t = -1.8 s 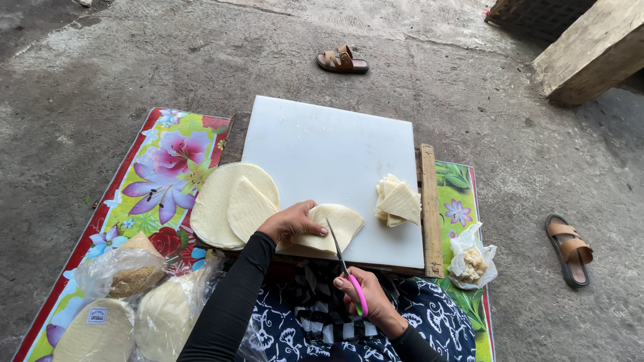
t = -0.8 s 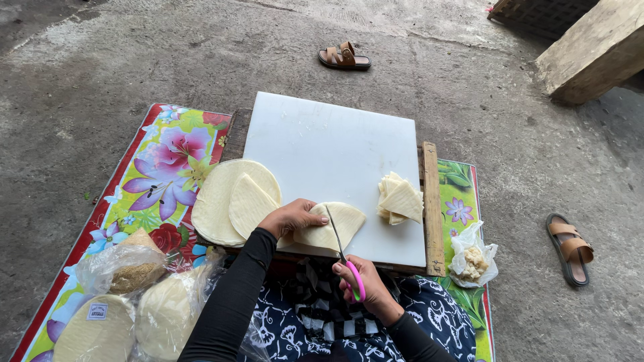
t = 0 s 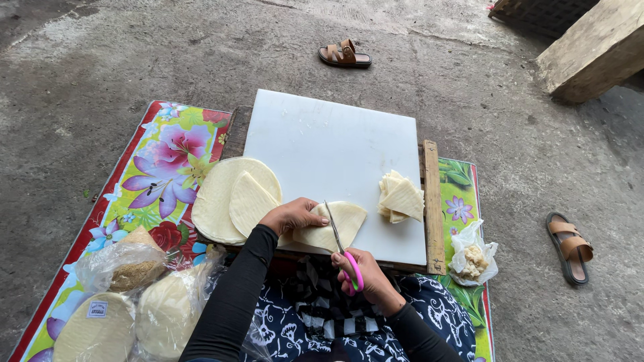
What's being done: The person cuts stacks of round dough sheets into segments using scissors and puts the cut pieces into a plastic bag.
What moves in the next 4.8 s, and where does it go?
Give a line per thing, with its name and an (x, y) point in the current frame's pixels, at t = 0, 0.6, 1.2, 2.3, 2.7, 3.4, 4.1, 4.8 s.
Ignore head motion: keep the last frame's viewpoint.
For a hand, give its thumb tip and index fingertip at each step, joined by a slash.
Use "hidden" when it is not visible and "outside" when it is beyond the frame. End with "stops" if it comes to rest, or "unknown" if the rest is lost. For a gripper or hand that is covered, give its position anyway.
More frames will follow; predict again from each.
pink-handled scissors: (345, 254) (345, 251) (406, 310) (410, 321) (407, 321) (392, 320) (393, 321) (388, 313)
fan-shaped stack of dough sheets: (332, 224) (330, 226) (350, 227) (418, 201) (413, 198) stops
half-round stack of dough sheets: (252, 204) (252, 204) (252, 204) (252, 204) (252, 204) (262, 210) (316, 228) (331, 221)
left hand: (328, 222)/(328, 220) (326, 226)/(326, 221) (359, 223)/(358, 212) (421, 203)/(426, 181) (387, 178)/(375, 155) (254, 202)/(231, 193) (338, 214)/(337, 201) (334, 199)/(332, 185)
right hand: (335, 252)/(335, 266) (333, 252)/(335, 262) (399, 316)/(393, 319) (399, 323)/(395, 322) (394, 326)/(392, 324) (378, 325)/(377, 322) (380, 326)/(379, 324) (373, 323)/(374, 318)

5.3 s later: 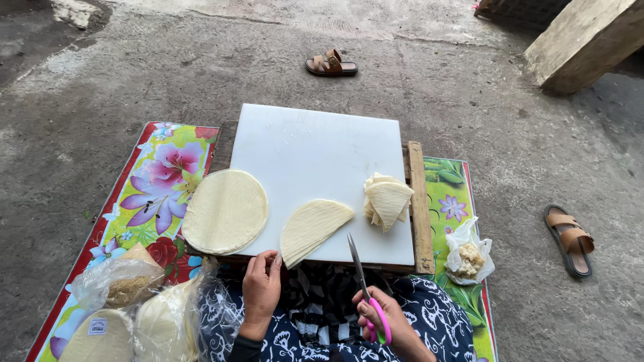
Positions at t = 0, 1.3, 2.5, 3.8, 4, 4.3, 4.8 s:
pink-handled scissors: (366, 294) (359, 315) (370, 286) (317, 278) (317, 279) (317, 282) (309, 276)
half-round stack of dough sheets: (313, 228) (312, 226) (313, 227) (298, 234) stops
left hand: (281, 256)/(276, 250) (284, 256)/(284, 248) (287, 257)/(291, 261) (285, 250)/(259, 234) (284, 251)/(257, 235) (285, 250)/(262, 235) (280, 244)/(256, 233)
right hand: (357, 303)/(355, 302) (348, 321)/(347, 320) (363, 291)/(367, 301) (307, 284)/(315, 294) (306, 285)/(315, 294) (304, 289)/(315, 296) (299, 280)/(308, 291)

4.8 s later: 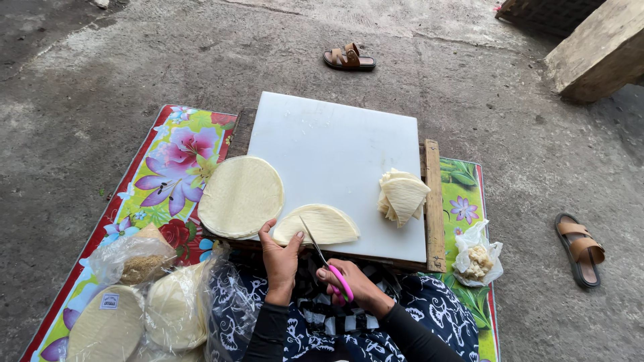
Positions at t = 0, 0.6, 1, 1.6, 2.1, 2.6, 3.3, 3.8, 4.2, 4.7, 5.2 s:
pink-handled scissors: (328, 265) (323, 259) (321, 253) (316, 245) (315, 243) (313, 237) (455, 319) (437, 316) (357, 305) (341, 285) (334, 274)
half-round stack of dough sheets: (316, 224) (316, 222) (316, 221) (316, 220) (316, 219) (317, 218) (337, 218) (337, 218) (335, 216) (328, 213) (326, 211)
small wedge of dough sheets: hidden hidden hidden hidden hidden hidden (429, 187) (413, 194) stops
left hand: (300, 232)/(277, 220) (300, 231)/(280, 215) (300, 231)/(280, 214) (299, 232)/(279, 215) (298, 232)/(278, 216) (297, 235)/(276, 217) (429, 197)/(426, 159) (353, 197)/(332, 168) (307, 234)/(321, 222) (315, 231)/(315, 220) (317, 231)/(314, 218)
right hand: (319, 269)/(326, 280) (313, 262)/(321, 275) (308, 257)/(320, 270) (303, 251)/(312, 262) (305, 244)/(313, 259) (302, 243)/(312, 254) (449, 327)/(439, 325) (430, 328)/(422, 323) (359, 309)/(349, 321) (344, 286)/(332, 297) (336, 271)/(327, 282)

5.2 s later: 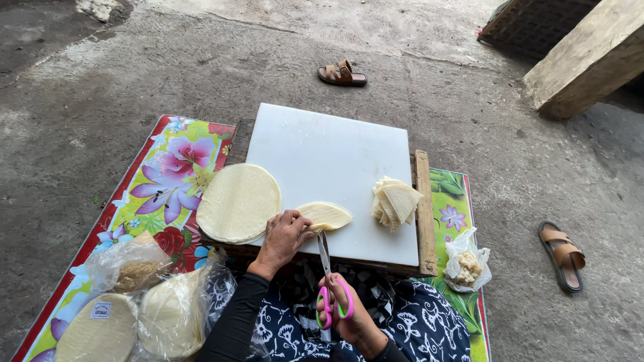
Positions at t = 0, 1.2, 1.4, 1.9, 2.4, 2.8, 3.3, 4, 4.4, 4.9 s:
pink-handled scissors: (329, 278) (329, 260) (328, 258) (329, 259) (328, 254) (328, 254) (328, 250) (340, 262) stops
left hand: (311, 236)/(309, 223) (310, 233)/(315, 226) (310, 231)/(314, 225) (309, 229)/(312, 215) (309, 227)/(314, 215) (308, 226)/(313, 215) (307, 230)/(311, 218) (321, 211)/(306, 218) (314, 220)/(301, 207) (310, 216)/(297, 204)
right hand: (332, 274)/(322, 285) (318, 259)/(323, 271) (318, 257)/(323, 274) (317, 260)/(325, 275) (317, 252)/(323, 269) (317, 255)/(321, 270) (316, 252)/(322, 267) (334, 266)/(335, 277) (329, 268)/(333, 280) (330, 260)/(332, 276)

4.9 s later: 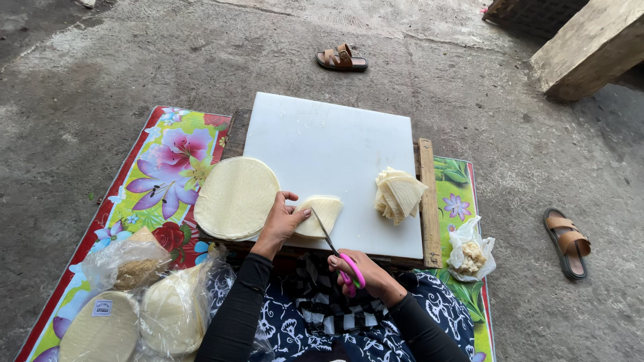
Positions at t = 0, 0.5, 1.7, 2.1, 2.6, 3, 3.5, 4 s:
pink-handled scissors: (337, 253) (330, 248) (326, 243) (369, 277) (405, 315) (428, 302) (382, 247) (349, 209)
half-round stack of dough sheets: (318, 216) (320, 220) (319, 219) (324, 222) (336, 216) (334, 222) (329, 236) (424, 198)
left hand: (309, 209)/(297, 198) (312, 215)/(299, 199) (308, 214)/(297, 202) (316, 230)/(315, 225) (342, 212)/(337, 197) (342, 220)/(331, 206) (340, 232)/(328, 215) (432, 194)/(433, 178)
right hand: (331, 255)/(334, 270) (323, 249)/(326, 264) (316, 243)/(320, 258) (360, 283)/(358, 288) (393, 324)/(390, 323) (413, 306)/(411, 302) (374, 265)/(393, 244) (365, 242)/(370, 242)

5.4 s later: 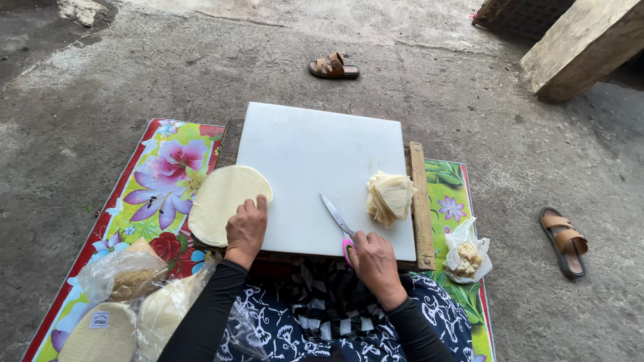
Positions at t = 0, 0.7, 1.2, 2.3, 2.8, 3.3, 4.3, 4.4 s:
pink-handled scissors: (346, 231) (382, 276) (363, 312) (333, 293) (328, 282) (329, 285) (328, 274) (328, 272)
round stack of dough sheets: (230, 205) (310, 217) (314, 220) (314, 223) (309, 216) stops
left hand: (254, 208)/(257, 198) (334, 236)/(335, 228) (298, 265)/(302, 263) (315, 257)/(315, 257) (308, 248)/(309, 255) (311, 249)/(310, 255) (288, 204)/(283, 195) (295, 195)/(281, 180)
right hand: (349, 248)/(357, 238) (388, 291)/(392, 281) (371, 334)/(367, 316) (327, 308)/(324, 295) (322, 289)/(320, 289) (318, 292)/(323, 296) (317, 277)/(323, 286) (316, 278)/(323, 286)

